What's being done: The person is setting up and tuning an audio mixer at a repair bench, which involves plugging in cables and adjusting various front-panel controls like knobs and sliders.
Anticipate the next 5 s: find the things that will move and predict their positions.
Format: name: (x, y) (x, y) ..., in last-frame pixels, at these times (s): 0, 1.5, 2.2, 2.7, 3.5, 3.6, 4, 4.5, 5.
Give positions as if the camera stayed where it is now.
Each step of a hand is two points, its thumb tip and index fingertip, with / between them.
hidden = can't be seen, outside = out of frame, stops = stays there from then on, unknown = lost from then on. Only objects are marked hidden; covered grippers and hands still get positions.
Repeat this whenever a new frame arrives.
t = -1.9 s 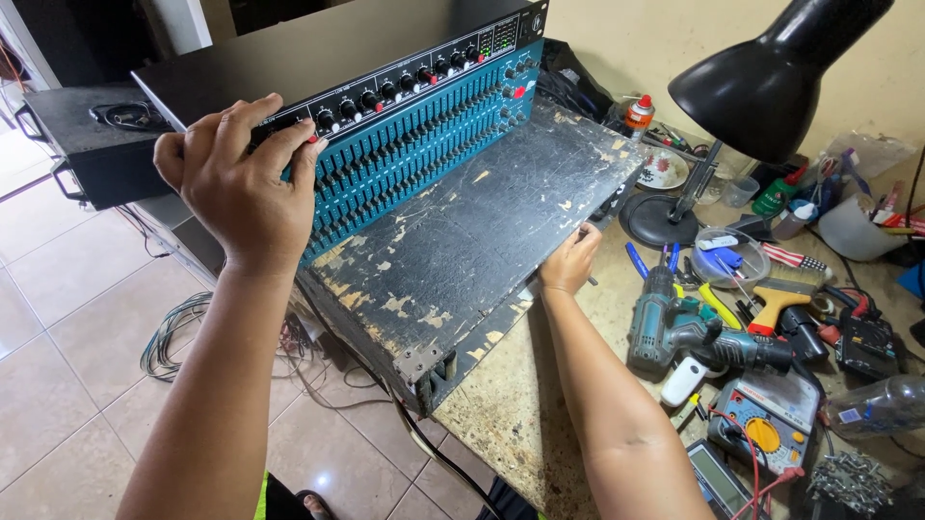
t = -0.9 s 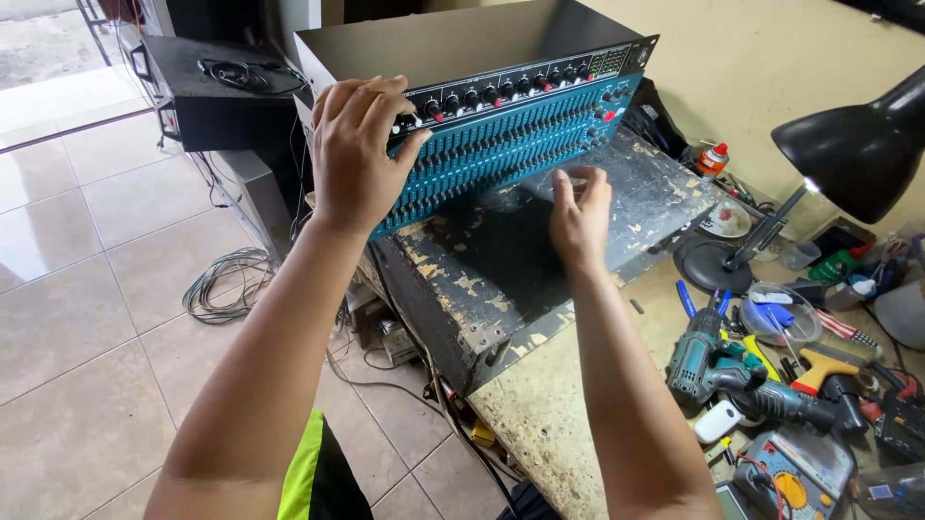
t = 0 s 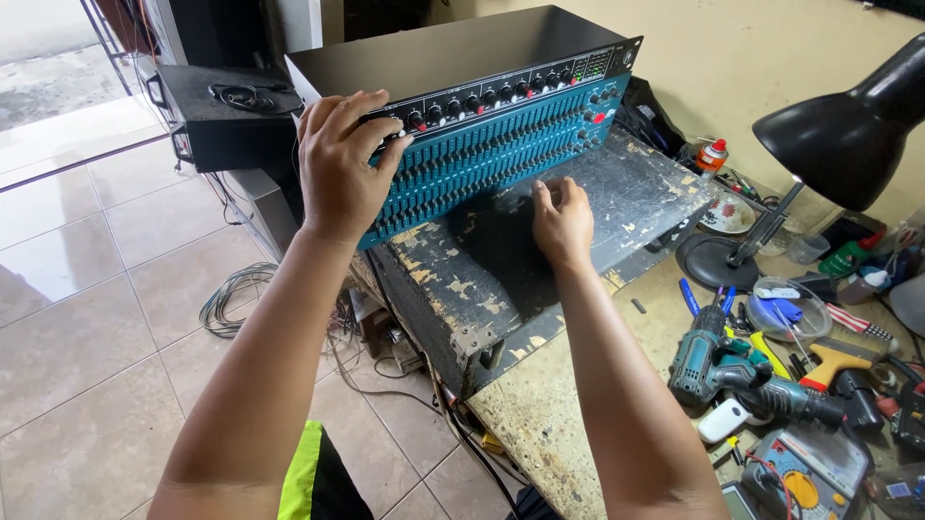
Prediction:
left hand: (408, 133)/(396, 126) (412, 139)/(391, 127) (412, 137)/(392, 121) (419, 138)/(402, 116) (433, 133)/(420, 113) (431, 132)/(420, 116) (423, 123)/(419, 117) stops

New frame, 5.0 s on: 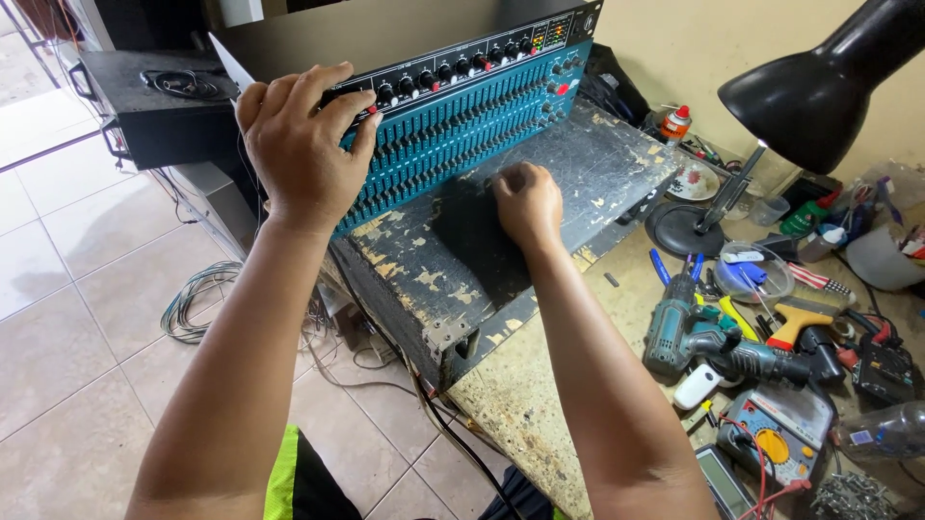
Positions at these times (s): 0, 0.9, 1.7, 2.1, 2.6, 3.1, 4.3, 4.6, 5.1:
left hand: (373, 104)/(366, 96) (369, 101)/(366, 99) (370, 102)/(366, 97) (373, 99)/(368, 96) (372, 102)/(369, 98) (375, 106)/(370, 95) (378, 111)/(356, 82) (381, 121)/(346, 78) (360, 120)/(349, 103)
right hand: (498, 179)/(500, 181) (495, 177)/(499, 181) (497, 180)/(499, 181) (517, 157)/(514, 156) (521, 136)/(514, 143) stops

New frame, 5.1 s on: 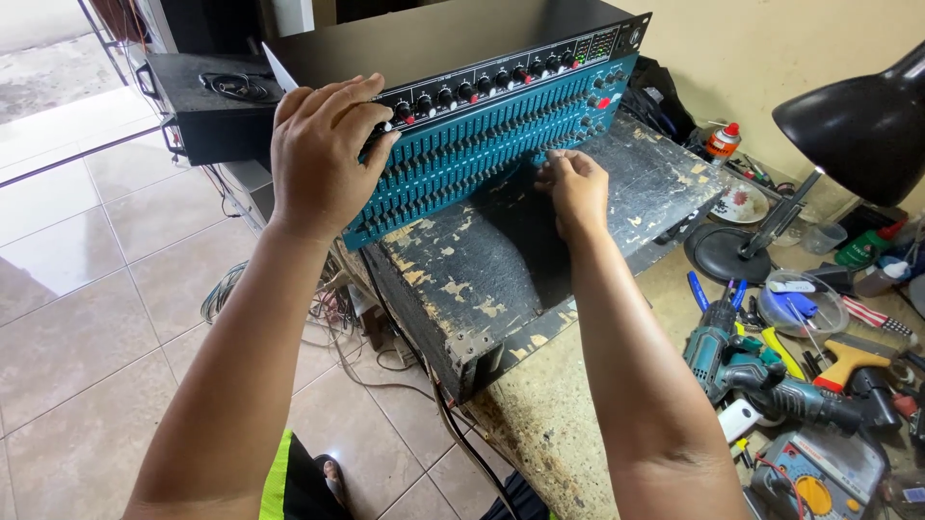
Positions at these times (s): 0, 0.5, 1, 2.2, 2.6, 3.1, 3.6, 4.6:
left hand: (395, 129)/(385, 112) (398, 128)/(383, 109) (395, 135)/(371, 102) (378, 135)/(347, 126) (374, 134)/(343, 122) (375, 135)/(346, 121) (372, 136)/(358, 126) (383, 135)/(354, 115)

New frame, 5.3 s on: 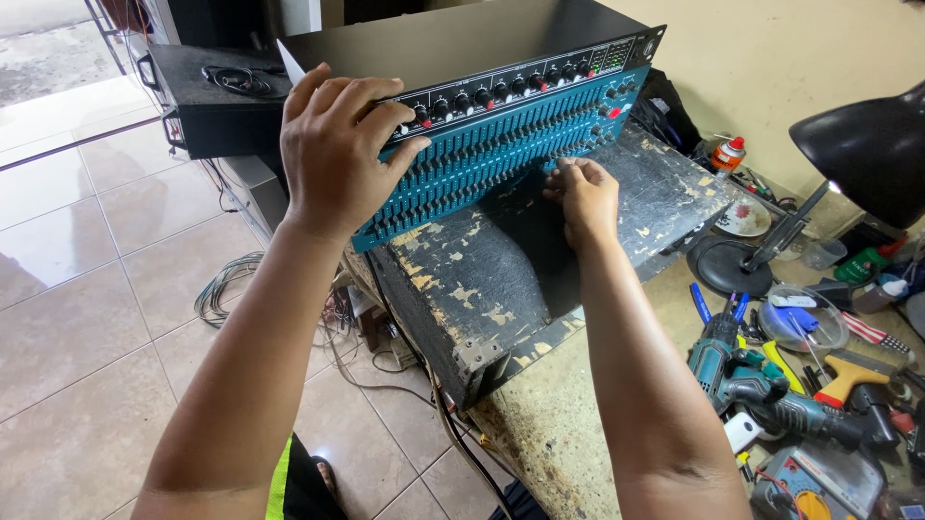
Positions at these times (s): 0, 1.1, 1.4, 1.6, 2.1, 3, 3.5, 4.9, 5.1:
left hand: (430, 136)/(407, 110) (431, 120)/(426, 110) (428, 118)/(425, 110) (429, 119)/(423, 112) (432, 120)/(427, 114) (427, 110)/(417, 114) (428, 112)/(410, 124) (432, 131)/(423, 103) (428, 124)/(422, 100)
right hand: (563, 159)/(557, 165) (556, 160)/(549, 167) (515, 179)/(515, 176) (459, 213)/(457, 208) (429, 225)/(427, 220) (413, 220)/(430, 229) (412, 218)/(431, 229) (406, 221)/(428, 230) (404, 221)/(428, 234)

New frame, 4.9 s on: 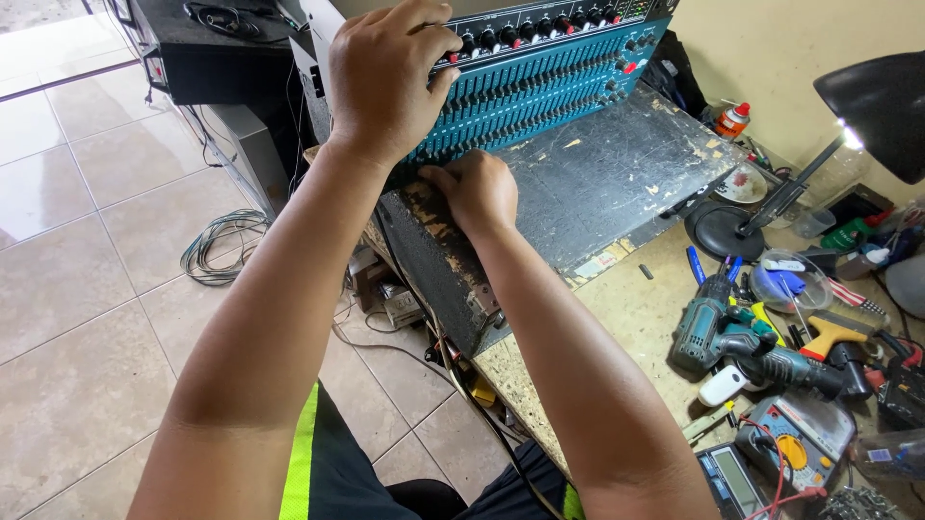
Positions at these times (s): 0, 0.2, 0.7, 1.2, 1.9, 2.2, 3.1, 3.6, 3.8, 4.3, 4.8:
left hand: (458, 69)/(453, 36) (455, 60)/(453, 31) (452, 53)/(450, 50) stops

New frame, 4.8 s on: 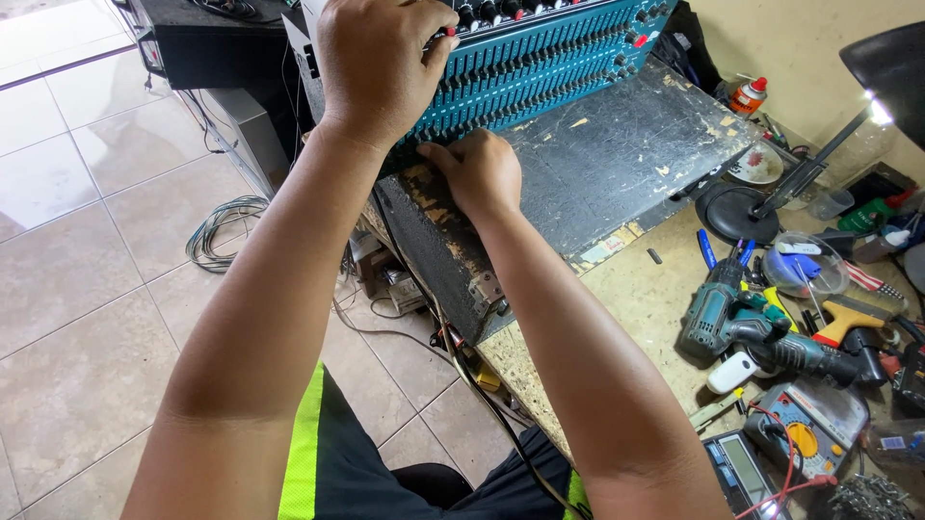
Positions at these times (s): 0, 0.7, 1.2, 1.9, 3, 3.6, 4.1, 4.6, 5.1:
left hand: (449, 26)/(444, 21) (446, 24)/(444, 21) (453, 26)/(446, 20) (448, 36)/(446, 12) (445, 50)/outside (453, 22)/(445, 14) stops
right hand: (419, 145)/(447, 168) (412, 151)/(434, 154) (423, 158)/(439, 158) (434, 158)/(439, 158) stops

